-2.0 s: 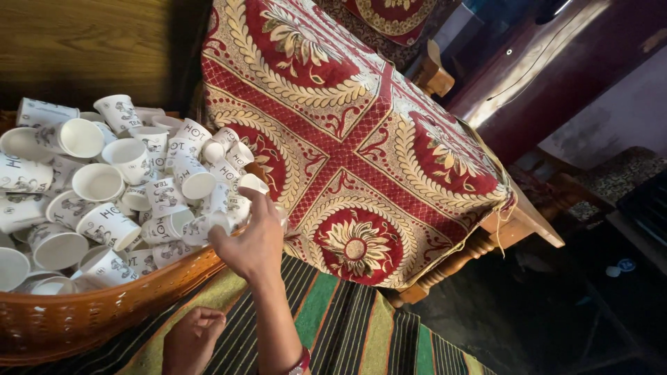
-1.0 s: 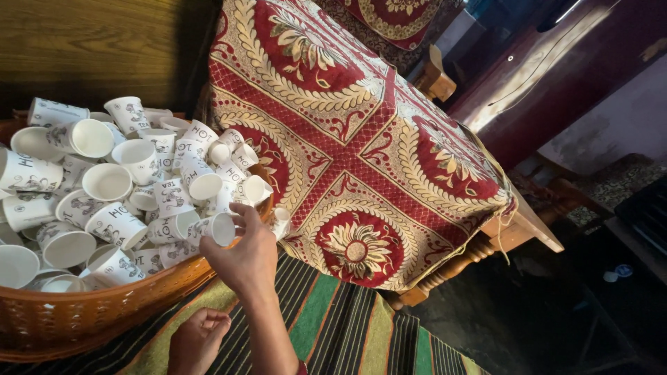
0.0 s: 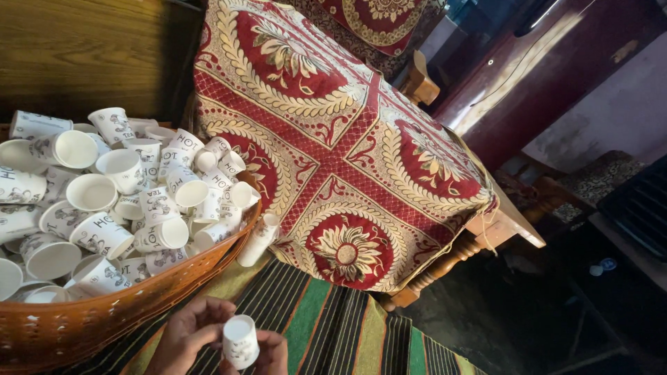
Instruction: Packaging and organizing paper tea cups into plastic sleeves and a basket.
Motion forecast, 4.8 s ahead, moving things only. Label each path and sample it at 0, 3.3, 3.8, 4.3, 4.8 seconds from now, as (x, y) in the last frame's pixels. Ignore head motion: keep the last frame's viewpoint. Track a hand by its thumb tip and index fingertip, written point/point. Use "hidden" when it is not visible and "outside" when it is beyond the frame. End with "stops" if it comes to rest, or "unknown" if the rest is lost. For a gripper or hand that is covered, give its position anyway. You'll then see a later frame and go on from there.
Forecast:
white printed paper cup: (241, 342) (193, 364) (201, 363) hidden hidden
white printed paper cup: hidden (204, 296) (204, 334) (209, 334) (206, 344)
left hand: (221, 325)/(227, 310) (222, 312)/(198, 263) (216, 351)/(207, 309) (222, 344)/(206, 314) (219, 356)/(208, 326)
right hand: (226, 349)/(254, 331) outside/(206, 369) (197, 367)/(215, 345) (197, 374)/(217, 342) outside/(217, 345)

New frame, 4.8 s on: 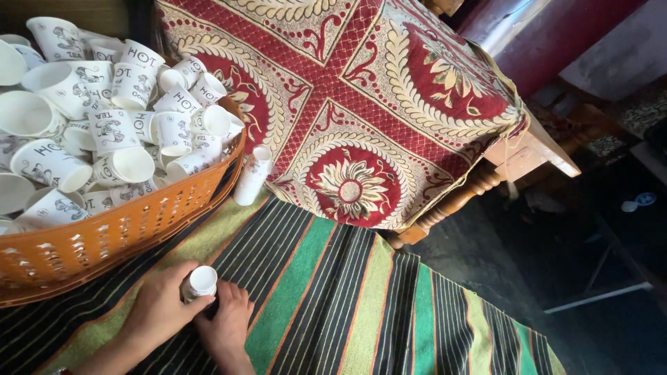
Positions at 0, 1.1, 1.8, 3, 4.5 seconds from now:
left hand: (214, 295)/(200, 267) (216, 296)/(206, 263) (212, 298)/(206, 265) (206, 307)/(202, 269) (95, 178)/(95, 180)

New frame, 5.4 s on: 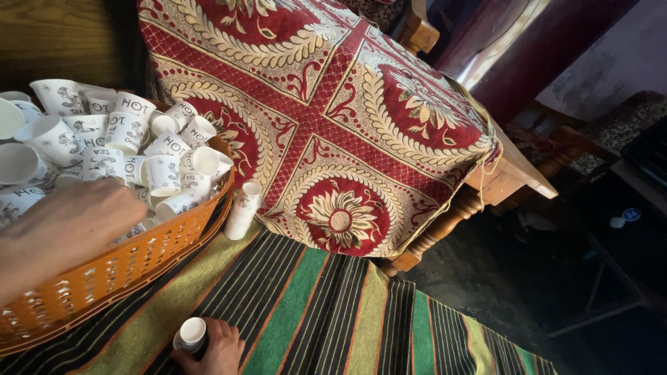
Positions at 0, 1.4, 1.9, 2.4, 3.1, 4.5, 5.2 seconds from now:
white printed paper cup: hidden (168, 303) (174, 315) (189, 334) stops
left hand: (102, 220)/(106, 222) (180, 323)/(151, 294) (186, 326)/(174, 292) (203, 342)/(192, 309) (202, 346)/(193, 309) (209, 331)/(205, 301) (126, 182)/(85, 135)
right hand: (176, 357)/(199, 323) (175, 359)/(201, 325) (177, 358)/(201, 324) (185, 357)/(205, 327) (188, 357)/(206, 322) (187, 350)/(206, 321) (174, 344)/(202, 319)

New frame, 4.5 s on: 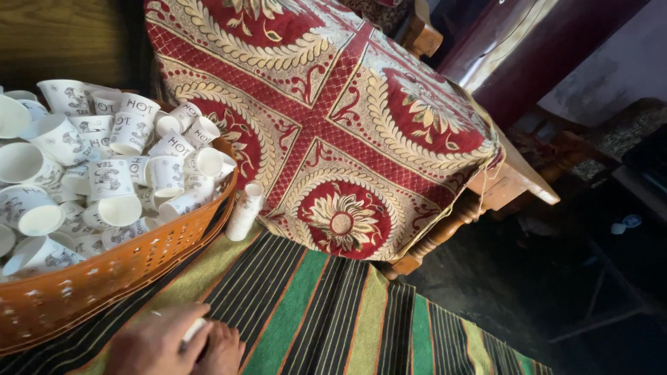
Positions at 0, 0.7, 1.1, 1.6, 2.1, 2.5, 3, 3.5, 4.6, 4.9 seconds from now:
white printed paper cup: (110, 178) (110, 178) (110, 178) (105, 187) (80, 185) (129, 312) (186, 310) (189, 321) (185, 330) (184, 332)
left hand: (210, 332)/(207, 302) (132, 183)/(94, 137) (138, 193)/(111, 159) (127, 188)/(84, 167) (116, 177)/(62, 148) (159, 290)/(123, 249) (203, 313)/(188, 280) (199, 327)/(191, 294) (205, 338)/(192, 307) (133, 223)/(115, 211)
right hand: (189, 351)/(208, 323) (175, 345)/(204, 321) (173, 355)/(204, 321) (172, 356)/(209, 324) (174, 353)/(207, 334) (175, 348)/(208, 323) (183, 350)/(208, 321) (185, 352)/(209, 322) (185, 344)/(205, 318) (174, 346)/(204, 324)

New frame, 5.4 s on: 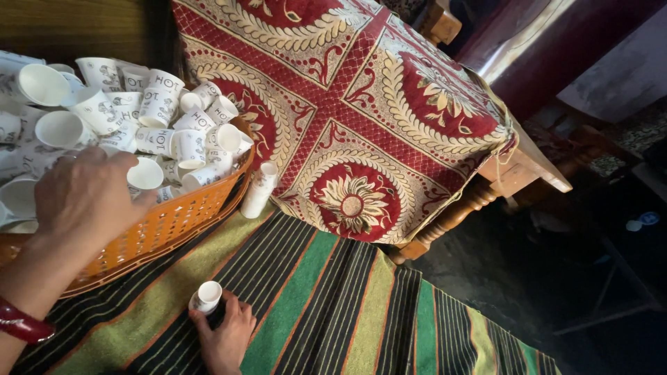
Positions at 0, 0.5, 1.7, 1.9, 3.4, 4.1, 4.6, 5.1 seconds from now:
white printed paper cup: (143, 174) (141, 170) (206, 245) (214, 268) (211, 292) (206, 295) (203, 300) (200, 298)
left hand: (154, 201)/(123, 166) (141, 194)/(115, 194) (217, 262)/(203, 223) (227, 281)/(215, 243) (216, 310)/(217, 271) (217, 301)/(210, 277) (221, 250)/(210, 251) (150, 191)/(130, 153)

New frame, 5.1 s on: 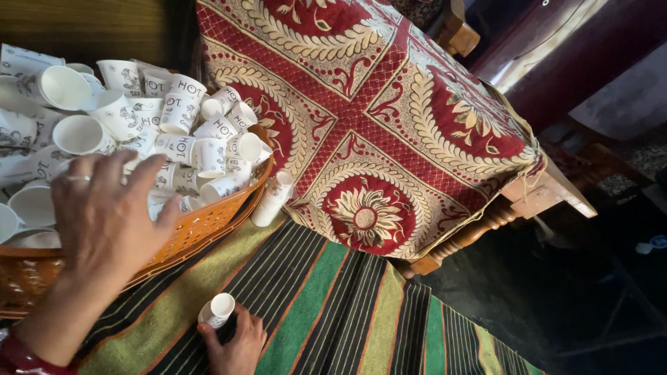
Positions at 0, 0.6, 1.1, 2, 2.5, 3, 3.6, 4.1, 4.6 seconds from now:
white printed paper cup: hidden hidden hidden hidden (95, 181) (183, 205) (233, 262) (231, 286) (227, 298)
left hand: (175, 201)/(157, 161) (172, 205)/(148, 163) (166, 204)/(132, 185) (119, 197)/(78, 162) (109, 199)/(61, 177) (200, 221)/(177, 187) (246, 273)/(242, 239) (231, 298)/(234, 272) (222, 306)/(224, 288)

